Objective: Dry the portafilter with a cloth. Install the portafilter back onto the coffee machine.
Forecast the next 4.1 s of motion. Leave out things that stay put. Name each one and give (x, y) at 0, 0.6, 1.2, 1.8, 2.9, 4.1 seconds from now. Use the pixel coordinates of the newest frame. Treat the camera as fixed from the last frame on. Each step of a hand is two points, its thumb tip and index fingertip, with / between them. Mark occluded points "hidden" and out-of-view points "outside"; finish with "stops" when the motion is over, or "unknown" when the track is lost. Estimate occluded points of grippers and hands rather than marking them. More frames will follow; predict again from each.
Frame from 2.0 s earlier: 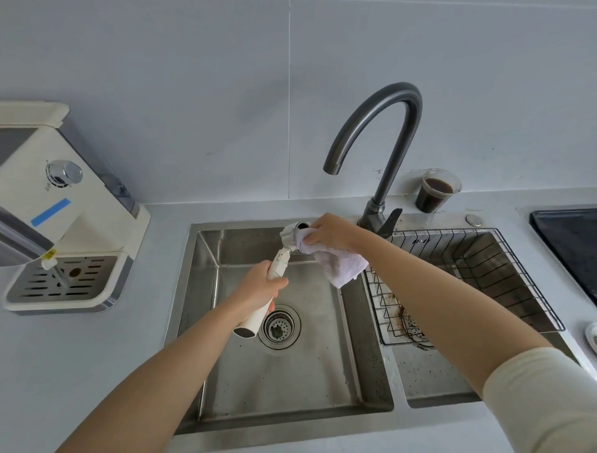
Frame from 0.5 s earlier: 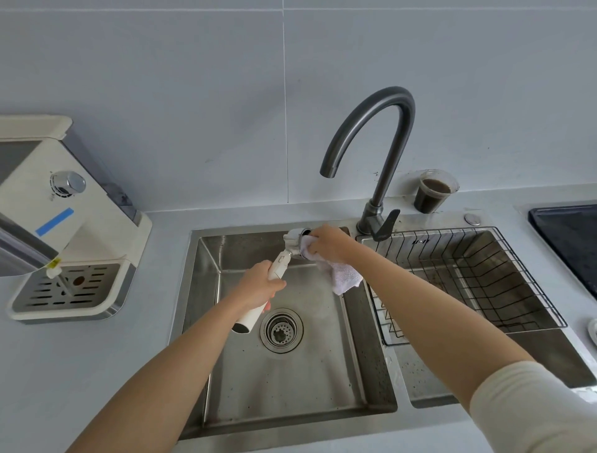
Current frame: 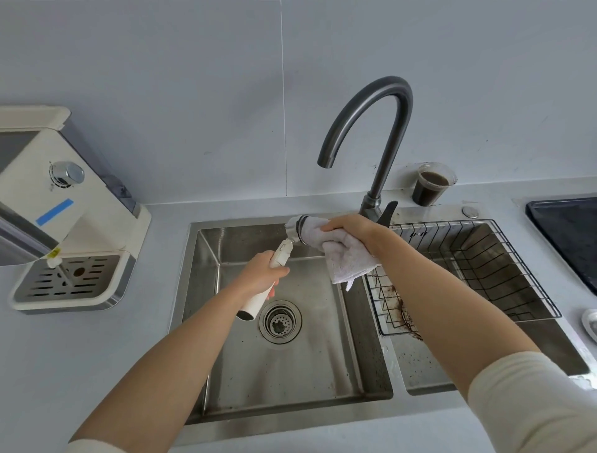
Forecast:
portafilter with cream handle: (276, 262) (291, 264) (306, 275) (318, 274) (101, 346) outside
pale lilac cloth: (342, 252) (360, 248) (406, 275) (390, 286) stops
left hand: (286, 270)/(282, 267) (304, 270)/(299, 272) (318, 281)/(315, 282) (330, 276)/(326, 280) (114, 356)/(113, 347) outside
right hand: (320, 227)/(320, 240) (354, 246)/(342, 236) (409, 263)/(404, 263) (396, 279)/(399, 273) (137, 324)/(141, 284) outside

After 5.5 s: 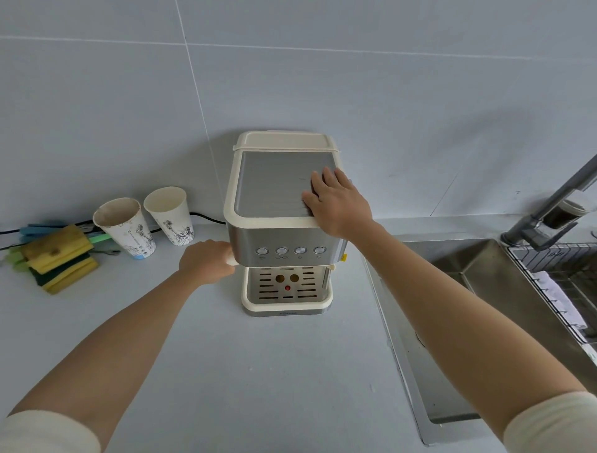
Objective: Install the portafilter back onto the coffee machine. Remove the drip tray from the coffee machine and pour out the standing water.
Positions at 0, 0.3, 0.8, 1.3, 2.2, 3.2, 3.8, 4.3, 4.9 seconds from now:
portafilter with cream handle: (231, 261) (234, 263) (256, 280) (267, 289) (282, 287) (284, 291) (283, 297) stops
slotted metal drip grate: (287, 284) (287, 284) (287, 284) (287, 284) (287, 284) (287, 284) (287, 284) (294, 288) (294, 297)
left hand: (228, 259)/(225, 257) (230, 262)/(228, 257) (245, 293)/(237, 290) (273, 317)/(272, 296) (287, 313)/(282, 296) (298, 284)/(286, 275) (264, 312)/(240, 278) (273, 312)/(254, 266) (276, 328)/(251, 279)
right hand: (309, 193)/(311, 168) (309, 195)/(313, 169) (305, 190)/(314, 172) (305, 192)/(313, 184) (309, 190)/(316, 186) (337, 180)/(334, 164) (330, 302)/(341, 261) (308, 312)/(311, 281) (312, 324)/(320, 276)

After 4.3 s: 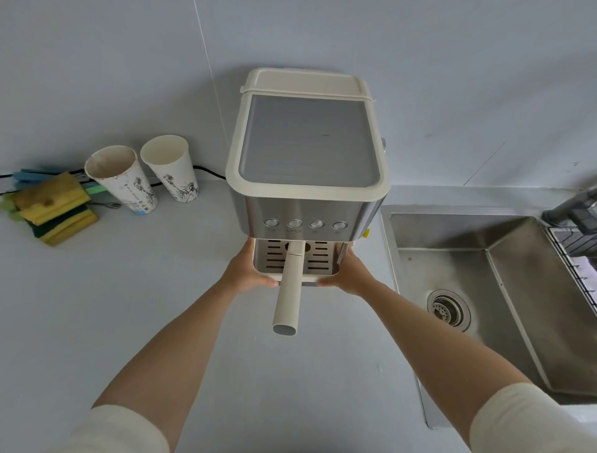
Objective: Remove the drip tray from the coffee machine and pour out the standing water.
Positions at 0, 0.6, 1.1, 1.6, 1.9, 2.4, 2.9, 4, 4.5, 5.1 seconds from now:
cream drip tray with red float: (298, 262) (301, 274) (307, 330) (343, 391) (356, 417) stops
slotted metal drip grate: (304, 258) (304, 269) (307, 327) (343, 386) (355, 410) (356, 409) (354, 401) (214, 404) (224, 400) (211, 396)
left hand: (280, 282)/(262, 230) (282, 299)/(258, 245) (287, 364)/(258, 293) (325, 437)/(293, 356) outside/(307, 381) (351, 448)/(333, 376) (358, 442)/(344, 390) (205, 452)/(201, 406) (213, 447)/(207, 397) outside/(287, 374)
right hand: (317, 284)/(324, 251) (322, 298)/(334, 247) (333, 360)/(345, 299) (373, 426)/(380, 352) (388, 452)/(391, 378) (375, 440)/(371, 385) (360, 432)/(360, 395) (218, 445)/(221, 403) (225, 441)/(232, 392) (337, 441)/(369, 361)

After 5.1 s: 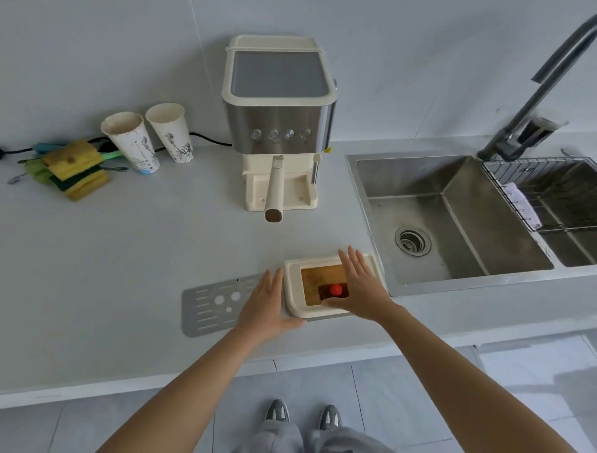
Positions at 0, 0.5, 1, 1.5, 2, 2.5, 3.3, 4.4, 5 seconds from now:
cream drip tray with red float: (331, 285) (334, 283) (354, 255) (428, 208) (465, 187) (461, 179) (452, 187) (455, 186) (465, 164)
left hand: (307, 318)/(279, 263) (321, 315)/(293, 260) (336, 279)/(315, 224) (415, 225)/(391, 182) (460, 199)/(428, 164) (462, 178)/(432, 151) (457, 154)/(425, 164) (450, 157)/(409, 165) (437, 159)/(434, 162)
right hand: (320, 298)/(340, 245) (352, 318)/(370, 258) (370, 288)/(384, 240) (445, 233)/(448, 199) (483, 208)/(479, 188) (477, 199)/(471, 191) (468, 187)/(456, 204) (472, 185)/(479, 203) (483, 182)/(495, 160)

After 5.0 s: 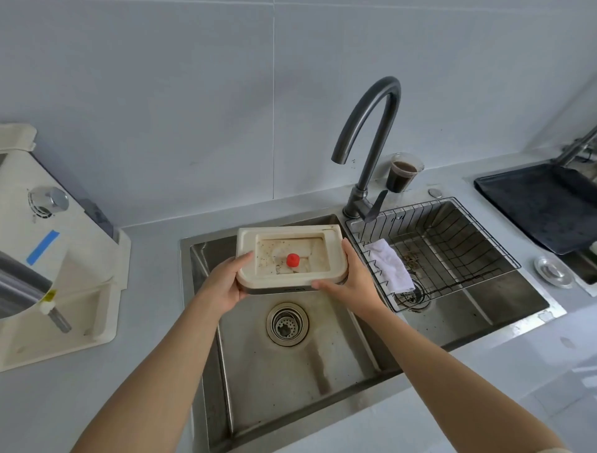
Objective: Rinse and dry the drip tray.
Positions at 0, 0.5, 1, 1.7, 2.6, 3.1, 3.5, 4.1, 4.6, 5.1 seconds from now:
cream drip tray with red float: (292, 257) (307, 237) (312, 234) (315, 237) (301, 251) (294, 257) (309, 247) (330, 237) (342, 227) (347, 220)
dark faucet lever: (375, 206) (375, 208) (372, 205) (379, 206) (394, 202) stops
left hand: (257, 255)/(260, 256) (274, 240)/(272, 237) (280, 237)/(274, 234) (282, 243)/(279, 240) (269, 257)/(265, 253) (261, 262)/(257, 259) (271, 252)/(276, 255) (292, 246)/(298, 251) (304, 237)/(306, 239) (310, 232)/(308, 231)
right hand: (309, 284)/(329, 247) (383, 195)/(377, 213) (368, 197)/(368, 197) (371, 206)/(374, 203) (343, 237)/(333, 238) (336, 242)/(324, 244) (346, 230)/(336, 233) (368, 217)/(360, 221) (381, 208)/(369, 200) (387, 201)/(377, 188)

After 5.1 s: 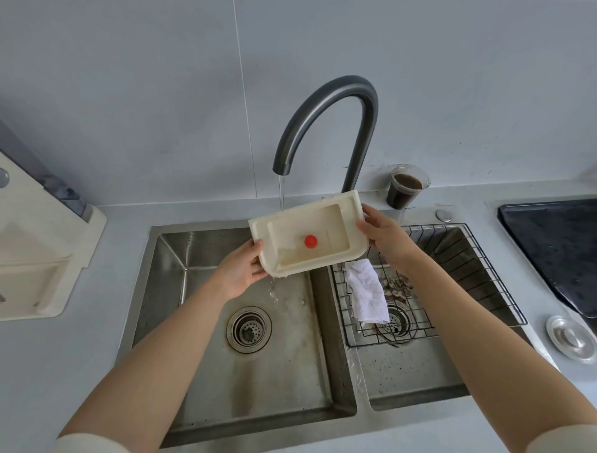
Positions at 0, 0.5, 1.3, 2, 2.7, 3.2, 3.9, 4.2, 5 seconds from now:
cream drip tray with red float: (309, 234) (296, 218) (299, 211) (263, 213) (234, 239) (270, 252) (289, 222) (273, 219) (247, 232)
left hand: (265, 241)/(270, 239) (252, 224)/(253, 213) (257, 224)/(256, 210) (219, 205)/(214, 196) (188, 210)/(189, 228) (229, 254)/(233, 263) (245, 220)/(240, 213) (233, 212)/(227, 202) (208, 221)/(208, 221)
right hand: (354, 221)/(346, 205) (344, 206)/(338, 185) (348, 196)/(342, 178) (311, 209)/(303, 200) (283, 236)/(278, 246) (311, 226)/(312, 244) (336, 216)/(336, 194) (322, 216)/(316, 203) (300, 228)/(292, 229)

